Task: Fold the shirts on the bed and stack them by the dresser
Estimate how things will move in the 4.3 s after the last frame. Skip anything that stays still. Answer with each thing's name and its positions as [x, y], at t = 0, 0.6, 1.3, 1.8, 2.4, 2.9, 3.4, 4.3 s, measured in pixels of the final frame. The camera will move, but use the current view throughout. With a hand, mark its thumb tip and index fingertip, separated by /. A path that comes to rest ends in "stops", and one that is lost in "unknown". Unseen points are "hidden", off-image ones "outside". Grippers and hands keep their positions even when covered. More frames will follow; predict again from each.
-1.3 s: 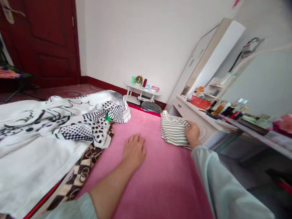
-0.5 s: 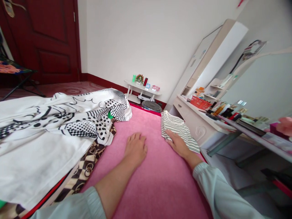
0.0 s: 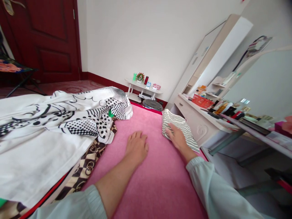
black-and-white cartoon print shirt: [80, 114] [80, 114] [80, 114] [80, 114] [91, 110] [121, 121] [142, 157] [147, 156]
left hand: [146, 143]/[147, 137] [148, 144]/[148, 137] [151, 160]/[146, 145] [142, 160]/[143, 148] [67, 105]/[60, 101] [151, 152]/[158, 144] [162, 190]/[167, 185] [128, 146]/[128, 137]
right hand: [167, 130]/[168, 125] [175, 136]/[183, 133] [162, 155]/[170, 150] [164, 155]/[162, 150] [165, 156]/[163, 151] [181, 153]/[176, 147] [165, 151]/[169, 142] [179, 150]/[176, 147]

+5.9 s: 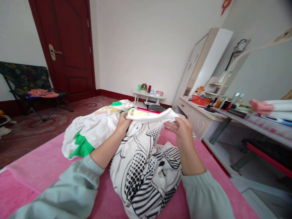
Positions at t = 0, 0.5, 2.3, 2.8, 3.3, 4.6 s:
black-and-white cartoon print shirt: [145, 163] [155, 158] [148, 160] [159, 151] [159, 150] [155, 157]
left hand: [134, 116]/[131, 111] [142, 131]/[140, 132] unknown
right hand: [175, 117]/[174, 118] [196, 118]/[198, 120] [152, 144]/[150, 140] [208, 117]/[209, 115] unknown

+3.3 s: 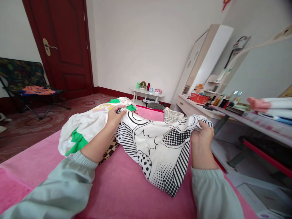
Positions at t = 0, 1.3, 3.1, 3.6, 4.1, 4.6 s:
black-and-white cartoon print shirt: [157, 148] [153, 155] [160, 129] [151, 126] [150, 125] [151, 120]
left hand: [127, 111]/[125, 107] [136, 140]/[135, 132] [155, 142]/[147, 145] [129, 113]/[128, 115] [128, 112]/[127, 113] [124, 106]/[122, 106]

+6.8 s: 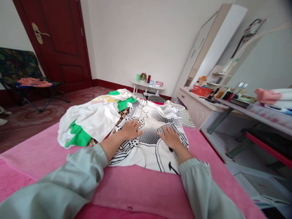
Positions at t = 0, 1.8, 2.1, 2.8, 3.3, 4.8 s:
black-and-white cartoon print shirt: [151, 135] [156, 141] [156, 139] [152, 138] [150, 139] [154, 138]
left hand: [144, 132]/[141, 123] [159, 129]/[156, 121] [159, 127]/[154, 120] stops
right hand: [160, 132]/[164, 127] [185, 125]/[186, 125] [179, 115]/[180, 116] [154, 111]/[158, 106] [154, 103]/[153, 102] unknown

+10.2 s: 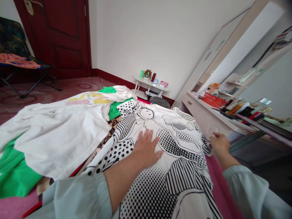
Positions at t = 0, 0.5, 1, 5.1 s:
black-and-white cartoon print shirt: [157, 163] [157, 162] [155, 166] [164, 166]
right hand: [213, 134]/[213, 132] [185, 135]/[190, 129] [189, 153]/[195, 148] unknown

